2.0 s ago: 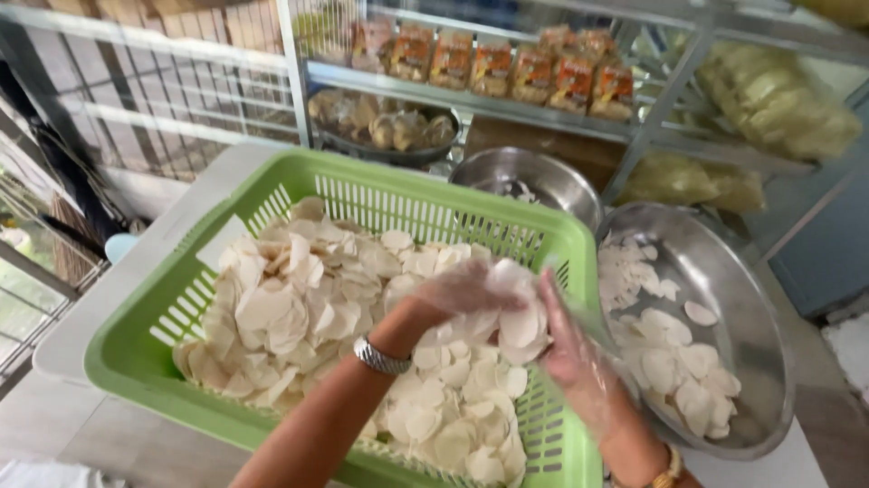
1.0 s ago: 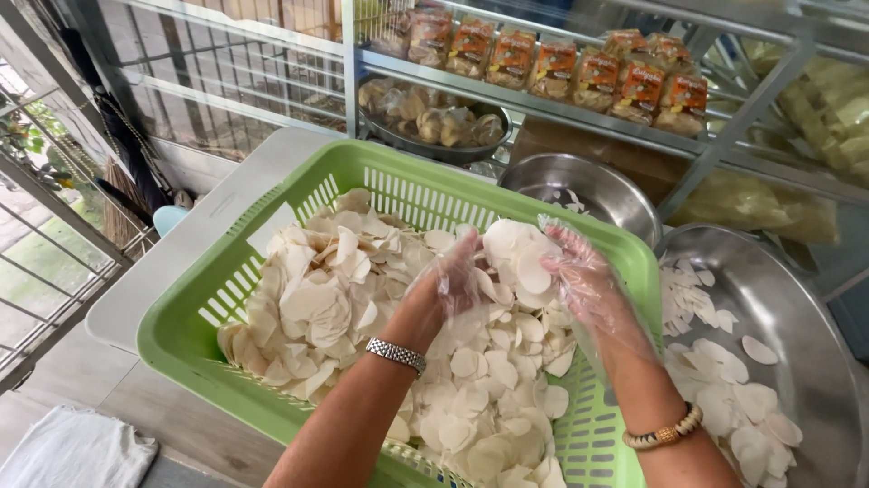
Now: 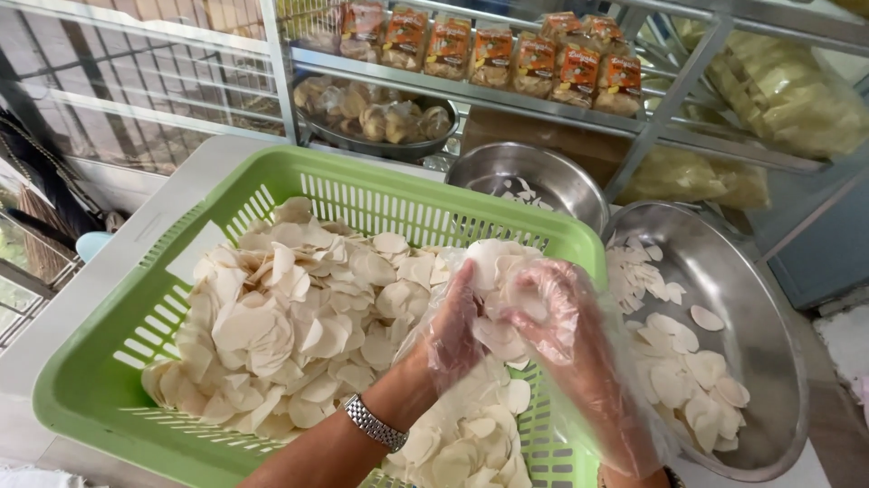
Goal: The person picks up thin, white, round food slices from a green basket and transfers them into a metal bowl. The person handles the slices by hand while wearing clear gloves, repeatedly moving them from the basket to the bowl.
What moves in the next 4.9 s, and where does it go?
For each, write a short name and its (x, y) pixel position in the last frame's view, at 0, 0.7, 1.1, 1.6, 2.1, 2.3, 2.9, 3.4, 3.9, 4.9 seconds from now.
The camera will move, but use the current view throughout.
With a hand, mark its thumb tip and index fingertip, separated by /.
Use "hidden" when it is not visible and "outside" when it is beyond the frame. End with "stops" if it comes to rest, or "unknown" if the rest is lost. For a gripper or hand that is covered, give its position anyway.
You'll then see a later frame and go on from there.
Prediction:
handful of white round slices: (502, 296) (517, 325) (523, 323) (516, 325) (510, 316) (507, 318) (512, 320) (513, 325) (517, 327) (507, 328)
white round slice: hidden (576, 320) (690, 359) hidden hidden hidden hidden hidden hidden hidden
white round slice: hidden hidden hidden hidden hidden hidden hidden (550, 333) (692, 357) hidden
left hand: (467, 258)/(518, 272) (493, 264)/(525, 294) (493, 278)/(534, 297) (488, 282)/(527, 295) (490, 283)/(532, 300) (486, 282)/(527, 308) (495, 286)/(540, 307) (488, 288)/(523, 301) (500, 293)/(529, 310) (513, 313)/(529, 323)
right hand: (506, 313)/(523, 280) (599, 307)/(600, 302) (708, 358)/(709, 349) (600, 340)/(601, 324) (525, 351)/(534, 318) (520, 356)/(532, 316) (530, 353)/(535, 310) (574, 334)/(569, 321) (705, 367)/(718, 363) (563, 338)/(562, 324)

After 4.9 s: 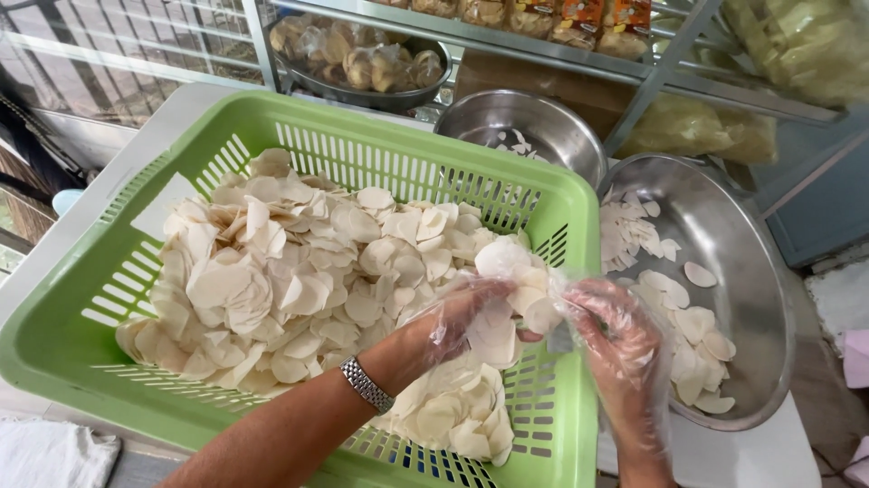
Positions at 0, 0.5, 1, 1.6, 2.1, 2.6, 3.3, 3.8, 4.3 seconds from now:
handful of white round slices: (511, 296) (511, 286) (505, 290) (504, 290) (501, 295) (494, 278) stops
white round slice: (558, 289) (701, 330) hidden hidden hidden hidden hidden hidden hidden
white round slice: hidden hidden hidden (569, 292) (641, 219) hidden hidden hidden hidden
small white slice piece: hidden hidden hidden hidden hidden hidden (558, 198) (557, 152) hidden
left hand: (518, 280)/(534, 291) (514, 284)/(533, 273) (509, 284)/(528, 279) (506, 279)/(529, 282) (486, 258)/(526, 272) (484, 247)/(512, 273) (468, 245)/(502, 256) (472, 247)/(491, 261) (478, 254)/(488, 262)
right hand: (571, 307)/(570, 293) (725, 340)/(733, 321) (538, 330)/(554, 291) (596, 298)/(588, 294) (656, 231)/(659, 225) (497, 322)/(498, 278) (580, 208)/(578, 202) (562, 171)/(560, 173) (510, 302)/(513, 273)

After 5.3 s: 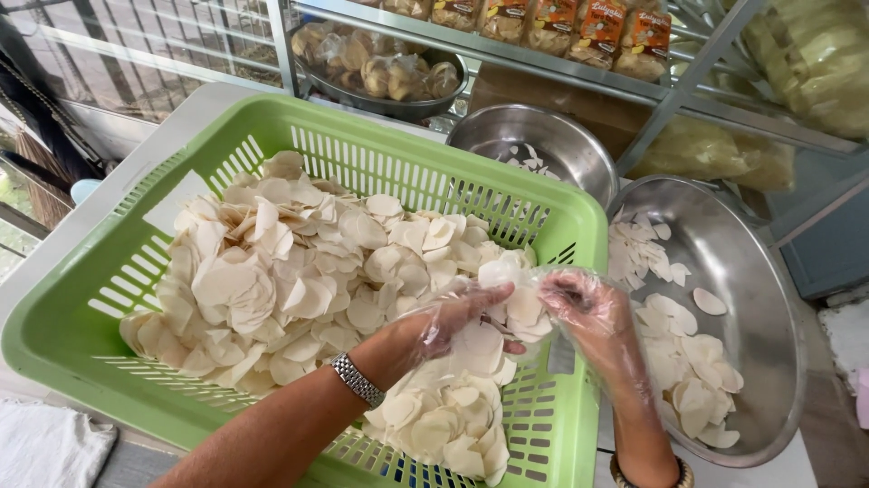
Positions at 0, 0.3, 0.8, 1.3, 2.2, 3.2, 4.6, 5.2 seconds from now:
white round slice: hidden hidden hidden (544, 297) (698, 350) hidden hidden hidden
white round slice: hidden hidden hidden hidden hidden hidden (600, 324) (683, 378)
left hand: (501, 291)/(500, 295) (509, 292)/(499, 295) (516, 298)/(507, 324) (515, 314)/(490, 313) (505, 287)/(508, 299) (502, 283)/(513, 299) (507, 298)/(493, 312) (504, 310)/(494, 305)
right hand: (537, 295)/(540, 291) (545, 297)/(550, 294) (538, 316)/(531, 297) (568, 293)/(551, 296) (770, 383)/(754, 327) (607, 253)/(605, 264) (618, 327)/(623, 325) (684, 383)/(693, 377)

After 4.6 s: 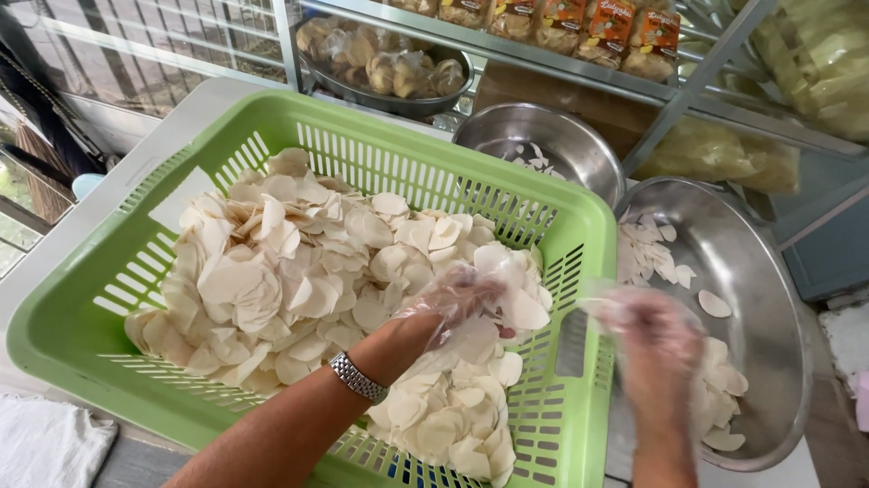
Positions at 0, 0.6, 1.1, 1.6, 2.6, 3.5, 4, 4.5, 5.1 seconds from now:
handful of white round slices: (505, 296) (500, 293) (507, 295) (499, 295) (504, 310) (513, 312) (498, 280) (511, 289) (512, 294)
white round slice: (597, 309) (677, 367) hidden hidden hidden hidden hidden hidden hidden
small white slice piece: hidden hidden hidden hidden hidden (556, 287) (594, 173) hidden hidden
left hand: (507, 285)/(493, 299) (504, 295)/(494, 291) (509, 303)/(488, 288) (515, 304)/(493, 300) (519, 318)/(486, 314) (518, 325)/(489, 310) (497, 275)/(500, 288) (499, 269)/(521, 296) (506, 269)/(518, 284)
right hand: (614, 312)/(620, 309) (678, 371)/(687, 365) (553, 349)/(553, 321) (573, 332)/(563, 321) (555, 342)/(547, 320) (578, 302)/(573, 291) (591, 160)/(589, 163) (523, 322)/(531, 287) (703, 324)/(712, 322)

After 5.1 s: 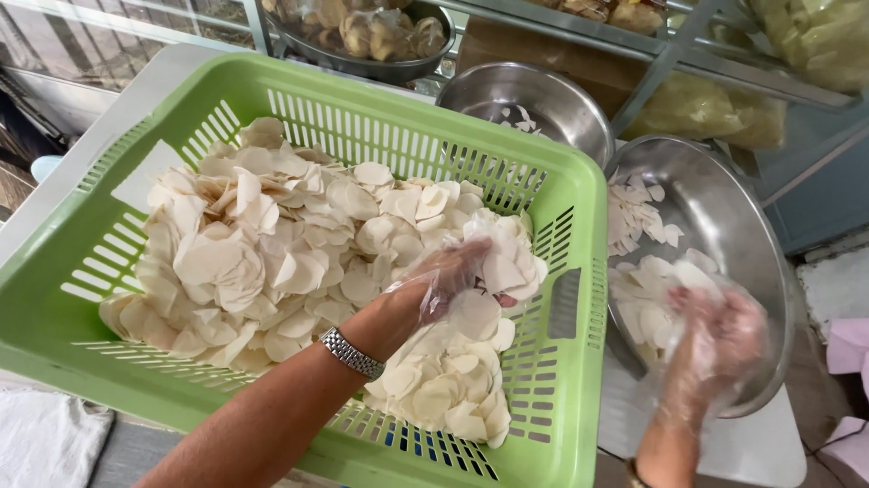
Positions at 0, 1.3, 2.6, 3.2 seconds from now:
handful of white round slices: (505, 267) (496, 299) (500, 290) (506, 294)
white round slice: hidden hidden (527, 294) (641, 251)
left hand: (497, 241)/(510, 257) (503, 300)/(498, 284) (513, 286)/(501, 297) (515, 294)/(505, 306)
right hand: (702, 290)/(711, 287) (526, 303)/(518, 282) (533, 307)/(528, 279) (660, 262)/(650, 260)

